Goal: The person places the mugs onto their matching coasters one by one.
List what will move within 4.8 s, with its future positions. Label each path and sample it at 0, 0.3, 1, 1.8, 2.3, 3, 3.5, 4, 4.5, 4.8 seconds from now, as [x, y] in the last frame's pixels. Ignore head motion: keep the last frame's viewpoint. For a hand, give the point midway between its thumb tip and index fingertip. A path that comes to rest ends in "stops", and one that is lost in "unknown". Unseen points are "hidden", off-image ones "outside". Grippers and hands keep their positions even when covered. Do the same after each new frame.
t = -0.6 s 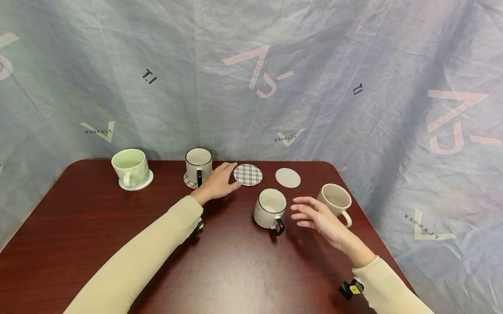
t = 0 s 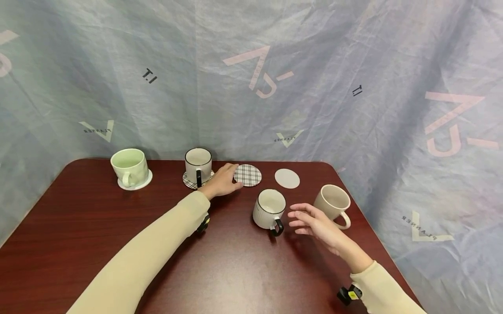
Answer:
right hand: [294, 211] [292, 213] [290, 218] [289, 220] [288, 220] [282, 223] [278, 225] stops

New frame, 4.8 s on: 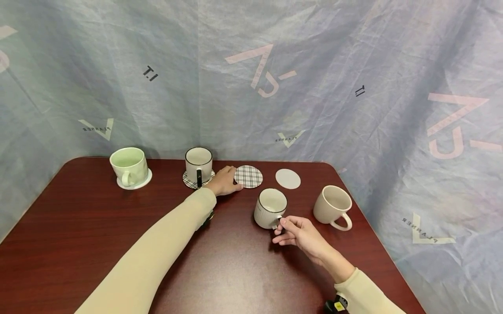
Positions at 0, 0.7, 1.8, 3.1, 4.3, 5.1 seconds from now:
white mug with black rim and handle: [270, 209] [273, 190] [263, 170] [252, 164] stops
right hand: [279, 227] [283, 208] [270, 181] [257, 174] [255, 175] [273, 175]

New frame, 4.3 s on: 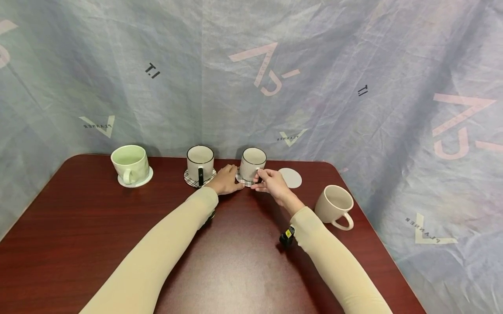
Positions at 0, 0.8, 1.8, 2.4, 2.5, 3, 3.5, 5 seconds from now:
left hand: [240, 175] [240, 176] [251, 178] [275, 186] [278, 187] [290, 188] [292, 183] [284, 179]
right hand: [257, 174] [275, 174] [338, 198] [356, 208] [356, 209] [361, 214] [361, 215] [358, 217]

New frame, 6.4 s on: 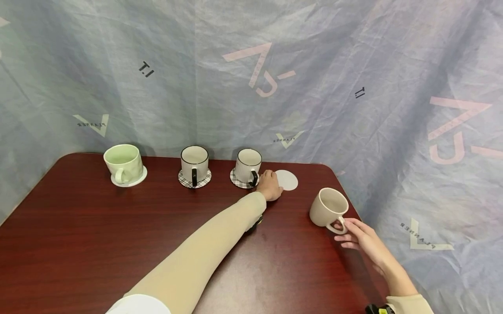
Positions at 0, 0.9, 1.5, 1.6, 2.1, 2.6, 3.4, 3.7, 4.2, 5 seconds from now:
beige mug: [329, 208] [328, 208] [327, 199] [326, 196] [315, 180] [307, 170] [296, 167] [295, 168] [293, 169] hidden
right hand: [341, 222] [340, 224] [339, 215] [338, 212] [325, 193] [316, 181] [304, 177] stops

